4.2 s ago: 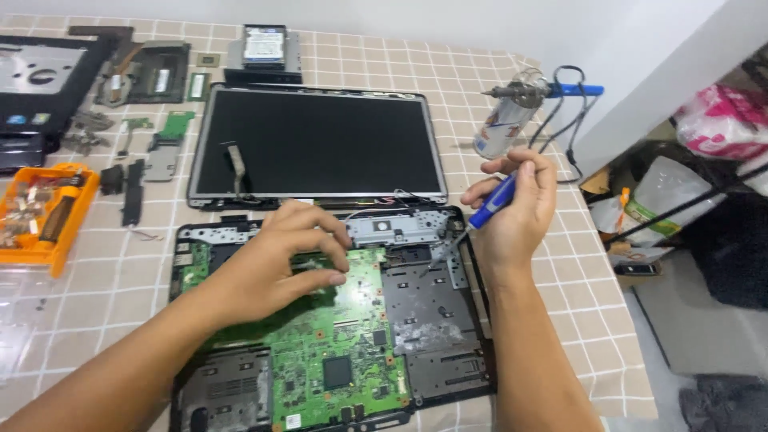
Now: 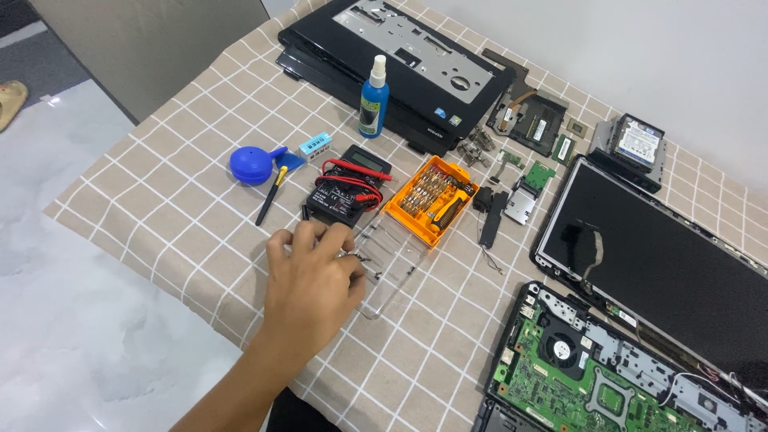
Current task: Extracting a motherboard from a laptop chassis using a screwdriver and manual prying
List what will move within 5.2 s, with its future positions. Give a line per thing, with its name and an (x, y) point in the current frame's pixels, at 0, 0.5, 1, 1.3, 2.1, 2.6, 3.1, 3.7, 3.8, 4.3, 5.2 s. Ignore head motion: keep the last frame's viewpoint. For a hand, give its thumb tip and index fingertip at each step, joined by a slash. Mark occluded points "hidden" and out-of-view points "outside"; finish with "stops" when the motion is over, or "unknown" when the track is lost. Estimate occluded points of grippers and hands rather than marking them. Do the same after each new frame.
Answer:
green motherboard: (612, 402) (612, 402) (612, 402) (612, 402) (612, 402) outside (606, 430) outside outside outside outside
left hand: (353, 282)/(355, 276) (346, 245)/(344, 248) (386, 285)/(385, 284) (472, 368)/(464, 353) (508, 420)/(562, 335) (504, 416)/(561, 333) (502, 419)/(567, 338) (515, 431)/(585, 352) outside/(593, 343) (541, 418)/(592, 318) (532, 396)/(580, 311)

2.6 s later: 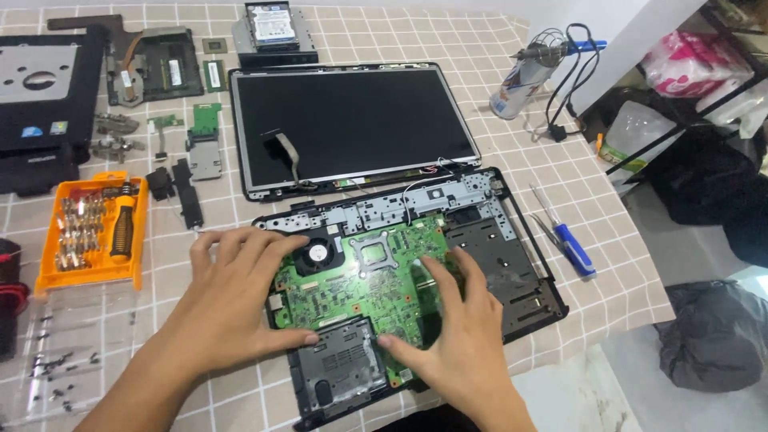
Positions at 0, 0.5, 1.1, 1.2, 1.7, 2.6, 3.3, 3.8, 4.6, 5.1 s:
green motherboard: (374, 292) (370, 286) (373, 288) (375, 285) (369, 280) (374, 274) (374, 264) (375, 278) stops
left hand: (318, 342)/(306, 242) (315, 348)/(307, 244) (321, 351)/(315, 246) (322, 348)/(306, 238) (316, 329)/(287, 220) (307, 316)/(289, 218) (305, 301)/(277, 208) (313, 323)/(286, 220) (316, 323)/(288, 217) (206, 257)/(211, 190)
right hand: (381, 335)/(423, 259) (368, 322)/(403, 247) (373, 324)/(409, 248) (374, 322)/(410, 246) (371, 313)/(406, 242) (455, 285)/(456, 242) (472, 262)/(466, 229) (439, 304)/(442, 259) (382, 396)/(393, 291) (382, 366)/(395, 325)

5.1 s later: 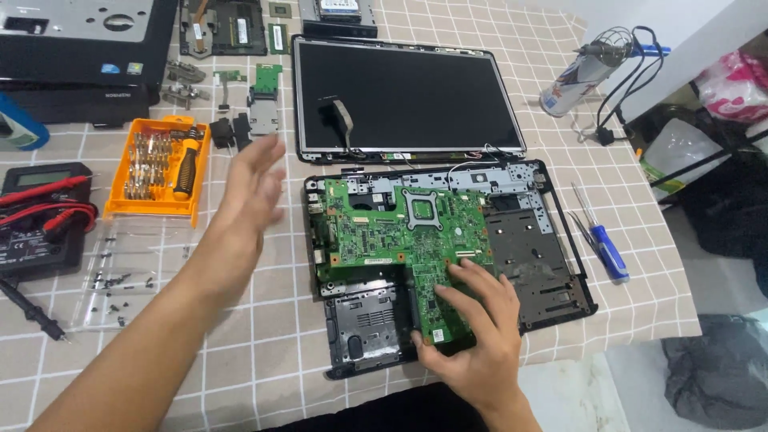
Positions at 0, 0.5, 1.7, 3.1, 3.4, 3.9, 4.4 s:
narrow black plastic strip: hidden hidden hidden (454, 379) (416, 361) (367, 275) (315, 129)
left hand: (277, 197)/(281, 139) (336, 267)/(317, 214) (327, 257)/(322, 219) (397, 354)/(397, 303) (415, 365)/(424, 357) (360, 327)/(362, 284) (309, 163)/(306, 151)
right hand: (416, 330)/(435, 292) (413, 338)/(434, 300) (536, 324)/(537, 307) (475, 398)/(456, 388) (456, 374)/(427, 362) (378, 257)/(394, 227) (300, 193)/(288, 111)

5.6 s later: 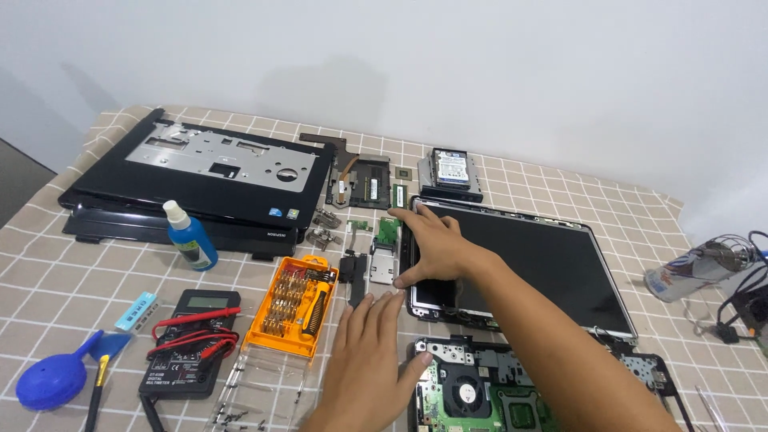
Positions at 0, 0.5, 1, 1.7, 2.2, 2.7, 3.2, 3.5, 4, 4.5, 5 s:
green motherboard: (510, 418) (510, 418) (510, 418) (510, 418) (510, 418) outside (531, 336) (515, 356) (519, 366) (473, 399) (482, 399)
black laptop bottom chassis: (540, 394) (540, 394) (540, 394) outside outside outside (605, 360) (571, 366) (550, 388) outside outside
left hand: (431, 350)/(399, 295) (432, 352)/(402, 300) (428, 360)/(406, 312) outside/(421, 409) outside outside (465, 312)/(451, 296) (437, 356)/(414, 302) (459, 405)/(450, 366) (384, 397)/(401, 399) (394, 395)/(413, 396)
right hand: (395, 288)/(387, 212) (423, 304)/(427, 212) (615, 422)/(626, 369) outside outside outside outside outside (745, 359)/(733, 356) (632, 358)/(638, 363) (634, 353)/(617, 348)

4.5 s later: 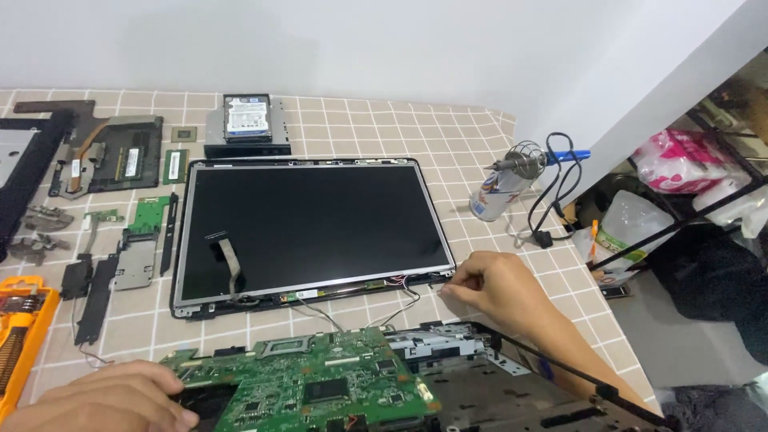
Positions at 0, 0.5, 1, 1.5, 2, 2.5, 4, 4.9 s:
green motherboard: (300, 378) (298, 379) (291, 376) (286, 397) (283, 400) (289, 392) (277, 391) (271, 410)
black laptop bottom chassis: (384, 390) (377, 392) (371, 396) outside outside (354, 430) (358, 421) (345, 427)
left hand: outside/(175, 420) outside/(169, 420) outside outside outside outside outside outside/(124, 430)
right hand: (445, 291)/(451, 293) (451, 283)/(427, 285) (442, 281)/(425, 287) (457, 297)/(449, 289) (434, 318)/(427, 309) (431, 312)/(424, 308) (451, 302)/(452, 303) (403, 335)/(401, 337)

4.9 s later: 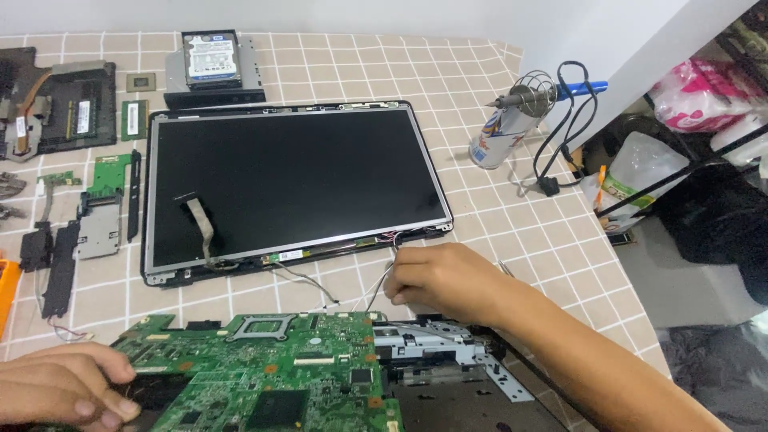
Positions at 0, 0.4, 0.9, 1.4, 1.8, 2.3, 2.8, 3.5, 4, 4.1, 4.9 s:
green motherboard: (264, 374) (263, 375) outside hidden hidden hidden outside outside (255, 427) (257, 425) (269, 347)
black laptop bottom chassis: (342, 386) (320, 424) outside outside (163, 415) outside outside outside outside outside (321, 353)
left hand: outside/(103, 407) outside/(115, 406) outside outside/(125, 418) outside/(173, 387) outside/(129, 416) outside outside outside outside (34, 410)/(99, 336)
right hand: (398, 296)/(395, 298) (408, 288)/(404, 261) outside outside outside outside (312, 416)/(249, 346) outside outside outside (403, 322)/(374, 312)

